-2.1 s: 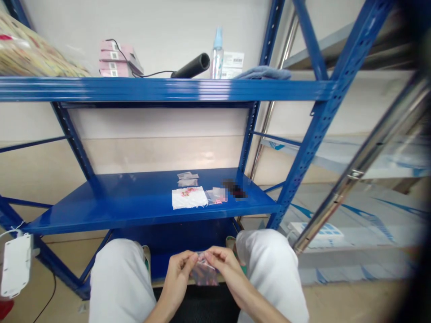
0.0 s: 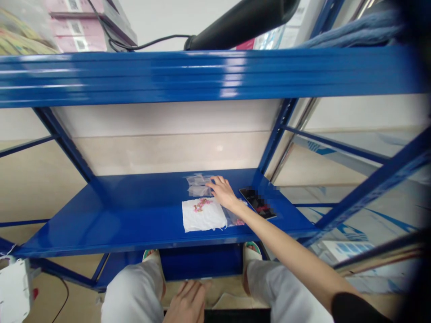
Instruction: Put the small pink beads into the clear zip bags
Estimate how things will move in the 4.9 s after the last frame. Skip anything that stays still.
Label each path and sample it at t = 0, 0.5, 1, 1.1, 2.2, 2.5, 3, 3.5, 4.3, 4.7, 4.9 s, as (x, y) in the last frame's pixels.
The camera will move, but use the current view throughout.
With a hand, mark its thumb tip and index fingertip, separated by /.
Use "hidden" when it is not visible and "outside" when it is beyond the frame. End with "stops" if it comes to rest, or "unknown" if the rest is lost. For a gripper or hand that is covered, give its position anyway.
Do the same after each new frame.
small clear zip bag: (201, 189) (202, 189) (195, 261) (206, 281) (212, 315) outside outside outside outside outside outside
left hand: (195, 300)/(212, 285) (192, 306)/(210, 281) (212, 320)/(215, 307) outside outside outside outside/(229, 310) outside outside outside/(223, 321) outside/(220, 315)
right hand: (215, 190)/(207, 186) (210, 187)/(207, 189) (204, 273)/(208, 269) (208, 308)/(213, 300) outside/(224, 311) outside outside outside outside outside outside

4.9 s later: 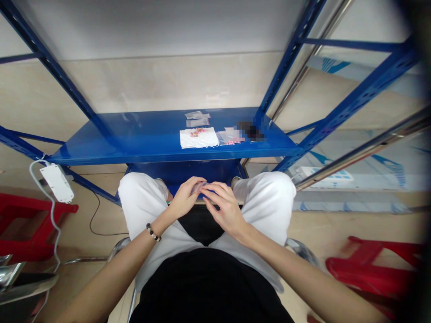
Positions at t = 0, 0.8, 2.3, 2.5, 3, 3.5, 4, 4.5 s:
small clear zip bag: (201, 191) (197, 194) (205, 186) (212, 190) (207, 187) (199, 180) (196, 187) (201, 192)
left hand: (201, 189)/(208, 182) (199, 193)/(206, 184) (209, 184)/(209, 182) (215, 193)/(215, 189) (211, 188)/(211, 186) (204, 178)/(202, 178) (203, 187)/(202, 186) (211, 190)/(209, 192)
right hand: (207, 197)/(198, 190) (207, 202)/(193, 195) (202, 129)/(199, 131) (201, 131)/(199, 132) (199, 130)/(199, 131) (206, 128)/(205, 130) (201, 181)/(204, 180) (204, 183)/(204, 184)

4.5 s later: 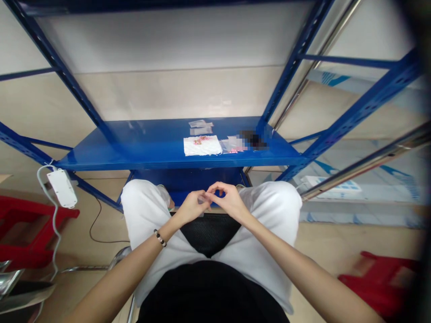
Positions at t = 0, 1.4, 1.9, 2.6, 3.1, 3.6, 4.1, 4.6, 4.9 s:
small clear zip bag: (203, 201) (198, 197) (199, 196) (202, 208) (204, 207) (206, 209) (201, 197) (191, 189) (191, 190)
left hand: (213, 200)/(212, 202) (203, 181)/(209, 185) (198, 175)/(207, 181) (216, 208)/(215, 208) (214, 203)/(216, 205) (219, 202)/(218, 203) (191, 176)/(213, 187) (178, 170)/(201, 177) (177, 170)/(198, 177)
right hand: (207, 192)/(207, 193) (218, 132)/(215, 132) (214, 130)/(213, 132) (209, 193)/(209, 194) (209, 194)/(210, 203) (218, 187)/(216, 198) (211, 133)/(211, 139) (209, 137)/(209, 138) (210, 133)/(210, 135)

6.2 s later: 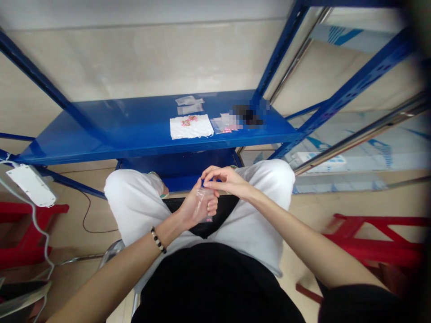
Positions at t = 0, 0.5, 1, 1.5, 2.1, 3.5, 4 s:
small clear zip bag: (205, 204) (203, 209) (199, 209) (202, 191) (178, 171) (204, 190) (202, 194)
left hand: (201, 177)/(218, 195) (202, 176)/(209, 192) (198, 173)/(210, 192) (196, 168)/(215, 187) (166, 152)/(182, 153) (200, 170)/(217, 182) (198, 171)/(216, 187)
right hand: (206, 183)/(205, 185) (204, 196)/(203, 195) (203, 195)/(204, 197) (209, 175)/(205, 177) (205, 118)/(203, 120) (209, 172)/(208, 173) (207, 175)/(204, 181)

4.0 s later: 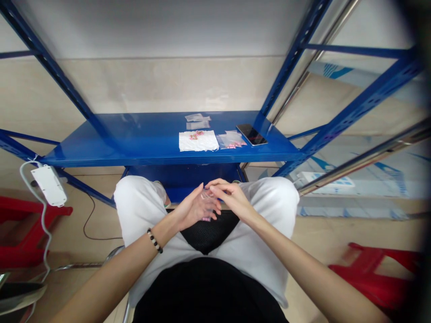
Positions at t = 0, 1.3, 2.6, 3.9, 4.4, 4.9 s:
small clear zip bag: (205, 205) (190, 187) (204, 204) (184, 186) (182, 184) (184, 187)
left hand: (203, 183)/(220, 200) (179, 169)/(195, 171) (203, 181)/(218, 204) (174, 167)/(192, 169) stops
right hand: (212, 187)/(208, 193) (210, 129)/(207, 130) (208, 186)/(207, 189) (200, 133)/(198, 135) (196, 137)/(195, 138) (197, 132)/(195, 134)

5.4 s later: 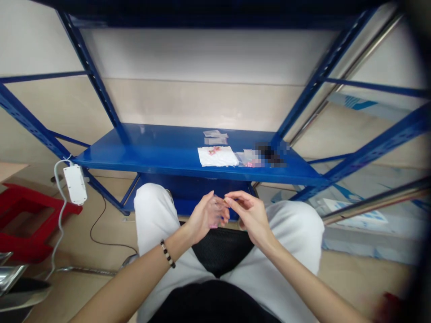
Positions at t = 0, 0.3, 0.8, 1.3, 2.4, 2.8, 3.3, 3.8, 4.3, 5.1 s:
small clear zip bag: (215, 214) (218, 220) (224, 223) (223, 226) (228, 210) (226, 211) (226, 209) (226, 206) (230, 209) (231, 215)
left hand: (213, 190)/(226, 205) (219, 197)/(231, 212) (228, 202)/(241, 216) (227, 203)/(238, 216) (230, 203)/(230, 209) (226, 200)/(226, 209) (223, 199)/(220, 199) (220, 197)/(218, 199) (225, 202)/(222, 202) (229, 207)/(227, 208)
right hand: (226, 197)/(225, 196) (224, 206)/(223, 204) (235, 210)/(231, 213) (229, 218)/(228, 222) (237, 202)/(235, 204) (237, 204)/(237, 204) (236, 205)/(236, 197) (239, 203)/(239, 193) (239, 204)/(240, 190) (235, 209)/(239, 192)

